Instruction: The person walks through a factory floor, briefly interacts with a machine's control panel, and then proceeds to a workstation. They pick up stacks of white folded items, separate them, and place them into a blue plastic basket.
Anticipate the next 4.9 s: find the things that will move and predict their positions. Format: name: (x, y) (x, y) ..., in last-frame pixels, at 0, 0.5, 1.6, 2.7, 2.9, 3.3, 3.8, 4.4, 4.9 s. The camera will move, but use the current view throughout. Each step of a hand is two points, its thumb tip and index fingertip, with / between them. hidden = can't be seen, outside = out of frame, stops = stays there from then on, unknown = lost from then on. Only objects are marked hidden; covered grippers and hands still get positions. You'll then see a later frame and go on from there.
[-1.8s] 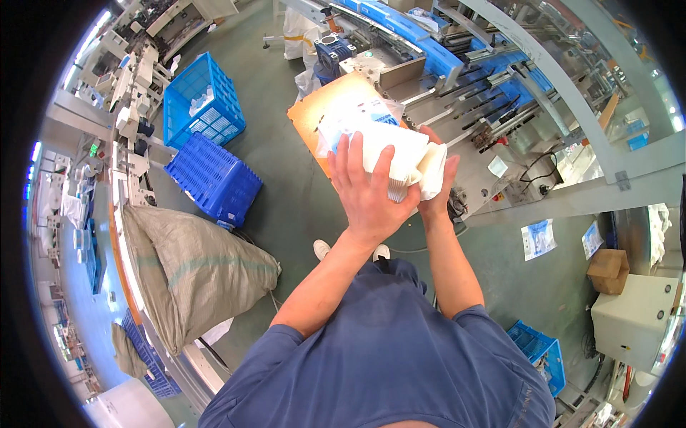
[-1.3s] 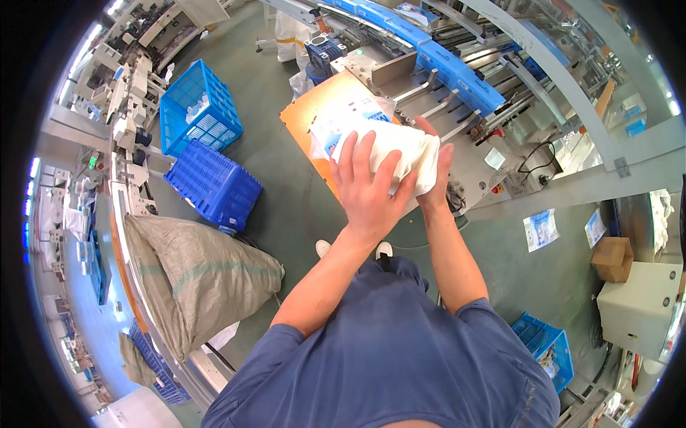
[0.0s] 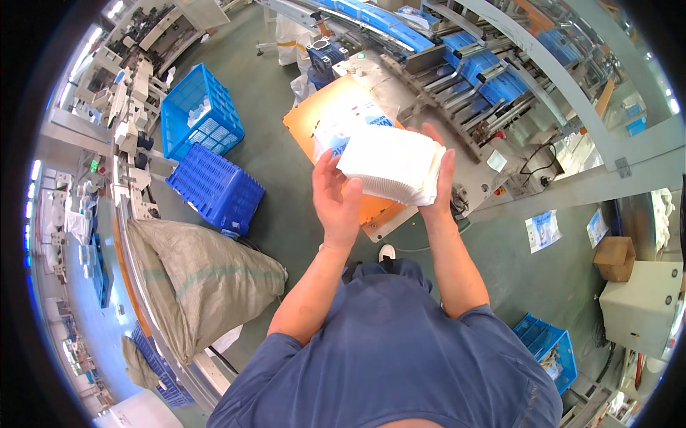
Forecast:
white tissue stack: (392, 164) (397, 166) (395, 168) (372, 181) (375, 193) (372, 191) (365, 189) (333, 173) (379, 166)
left hand: (359, 180)/(339, 151) (393, 212)/(348, 159) (407, 207)/(347, 145) (367, 180)/(342, 151) (345, 180)/(355, 162) (306, 191)/(333, 154) (353, 207)/(329, 164) (323, 196)/(301, 171) (336, 197)/(306, 160)
right hand: (446, 144)/(419, 125) (455, 144)/(409, 130) (425, 136)/(390, 135) (398, 154)/(388, 133) (393, 187)/(383, 160) (397, 203)/(383, 162) (403, 181)/(391, 126) (401, 173)/(395, 131) (388, 182)/(397, 123)

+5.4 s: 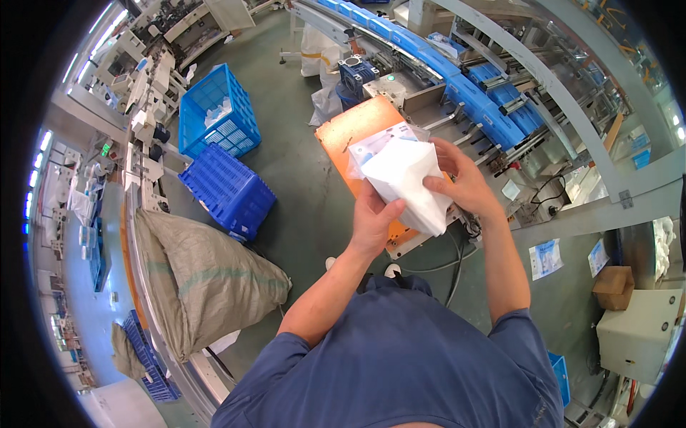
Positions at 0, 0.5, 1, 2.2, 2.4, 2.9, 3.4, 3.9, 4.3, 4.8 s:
white tissue stack: (409, 182) (424, 184) (428, 184) (431, 178) (434, 179) (429, 175) (302, 224) (205, 234) (181, 209) (168, 180)
left hand: (405, 202)/(389, 166) (430, 219)/(399, 177) (436, 219)/(396, 172) (436, 216)/(394, 175) (439, 218)/(398, 177) (436, 216)/(397, 179) (297, 249)/(310, 209) (195, 254)/(209, 228) (171, 229)/(185, 208) (168, 189)/(174, 181)
right hand: (427, 185)/(429, 145) (462, 173)/(438, 151) (468, 200)/(441, 155) (457, 206)/(448, 169) (456, 210)/(445, 174) (450, 210)/(443, 179) (323, 235)/(314, 205) (202, 226)/(196, 205) (185, 180)/(191, 163) (176, 178)/(167, 166)

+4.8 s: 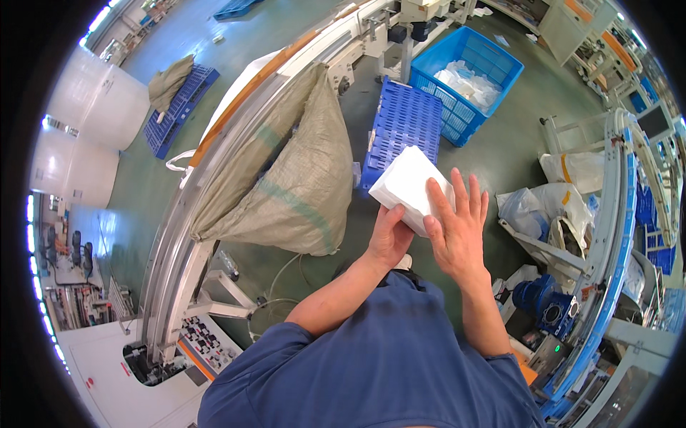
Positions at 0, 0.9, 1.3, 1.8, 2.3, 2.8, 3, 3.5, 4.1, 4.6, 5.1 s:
white tissue stack: (411, 188) (372, 141) (378, 134) (372, 133) (366, 163) (375, 184) (360, 183) (314, 180) (291, 185) (252, 182) (194, 198)
left hand: (401, 205)/(409, 177) (355, 146)/(376, 133) (349, 140)/(371, 125) (320, 150)/(364, 146) (310, 141)/(345, 140) (326, 174)/(357, 177) (332, 182)/(341, 177) (291, 184)/(307, 184) (272, 193)/(283, 192) (233, 193)/(243, 184) (181, 208)/(187, 206)
right hand: (424, 218)/(433, 182) (379, 124)/(395, 91) (405, 141)/(410, 139) (399, 163)/(400, 137) (401, 194)/(389, 160) (384, 178)/(397, 156) (368, 178)/(385, 152) (318, 175)/(331, 150) (292, 177)/(305, 160) (270, 170)/(288, 150) (334, 185)/(345, 176)

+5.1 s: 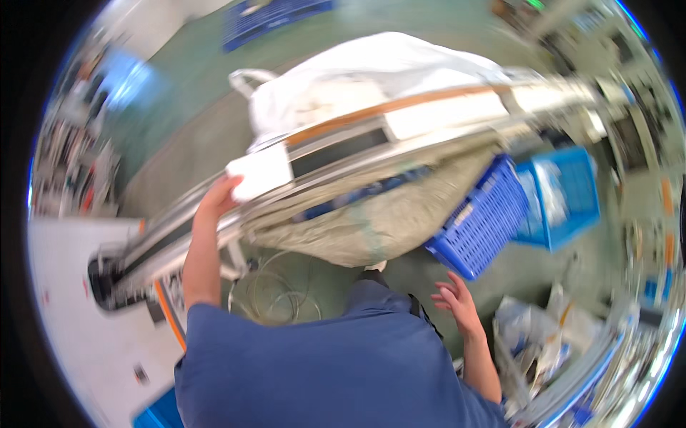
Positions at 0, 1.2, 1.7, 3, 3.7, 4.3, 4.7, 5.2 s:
dark blue plastic basket: (481, 219) (490, 213) (475, 242) (491, 291) (573, 241) (568, 214) (570, 209) (573, 211)
blue and white tissue pack: hidden (434, 205) (434, 205) (429, 258) (599, 163) (602, 161) (585, 171) (579, 201)
left hand: (239, 178)/(245, 173) (350, 342)/(346, 345) (422, 256)/(417, 249) (420, 262)/(418, 267) (599, 172)/(590, 166) (599, 162)/(594, 151) (580, 168)/(576, 163) (578, 192)/(573, 188)
right hand: (444, 289)/(449, 273) (457, 206)/(468, 209) (495, 276)/(498, 278) (510, 340)/(512, 333) (559, 300)/(559, 299) (555, 245)/(552, 249) (557, 256)/(552, 253) (568, 254)/(554, 256)

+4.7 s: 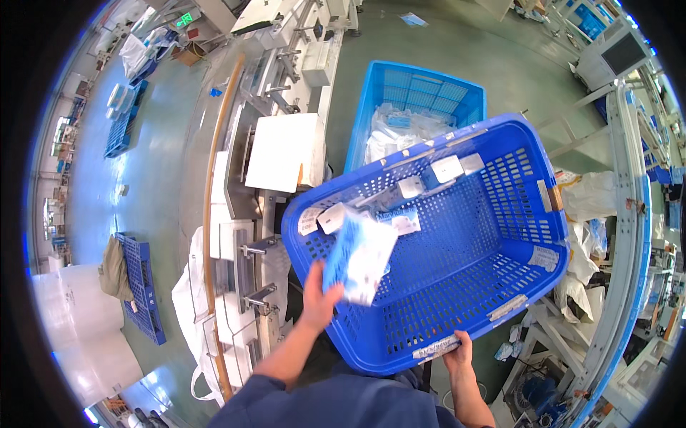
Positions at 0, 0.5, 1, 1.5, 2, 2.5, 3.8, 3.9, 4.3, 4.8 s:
Manhua tissue pack wrapper: hidden outside outside outside outside outside (521, 406) (510, 411) outside outside
dark blue plastic basket: (427, 244) (431, 218) stops
blue and white tissue pack: (359, 257) (394, 321) (478, 416) (481, 410) (459, 339) (408, 272) hidden hidden hidden hidden
left hand: (341, 283)/(335, 266) (369, 341)/(367, 324) (488, 402)/(489, 390) (501, 408)/(496, 405) (451, 345)/(460, 325) (374, 276)/(360, 251) (499, 422)/(508, 400) (492, 425)/(490, 407) outside/(395, 425) outside
right hand: (457, 331)/(455, 317) (462, 339)/(456, 331) outside/(504, 415) outside outside outside (537, 424)/(562, 391) outside/(550, 393) outside outside/(356, 427)

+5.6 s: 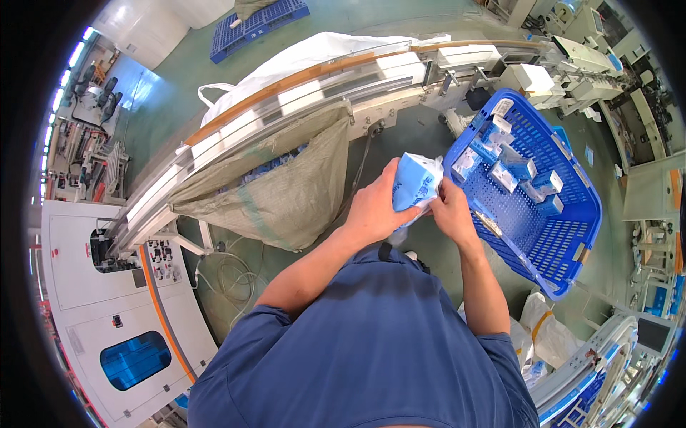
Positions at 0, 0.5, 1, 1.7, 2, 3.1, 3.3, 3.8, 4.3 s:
Manhua tissue pack wrapper: (416, 184) (405, 183) (407, 171) (400, 178) (394, 179) (405, 187) (404, 185) (272, 192) hidden
white tissue stack: hidden hidden hidden (423, 191) (412, 192) (424, 218) (417, 218) (379, 173) (341, 136)
left hand: (417, 209)/(393, 159) (410, 198)/(384, 157) (413, 204)/(382, 158) (408, 197)/(404, 169) (393, 165)/(408, 168) (414, 196)/(416, 186) (415, 198)/(412, 175) (254, 187)/(261, 185) (281, 182)/(275, 191)
right hand: (434, 195)/(428, 187) (438, 195)/(430, 187) (425, 199)/(422, 196) (444, 168)/(441, 158) (437, 164)/(438, 153) (461, 195)/(443, 174) (423, 229)/(428, 181) (391, 173)/(396, 159) (363, 136)/(358, 137)

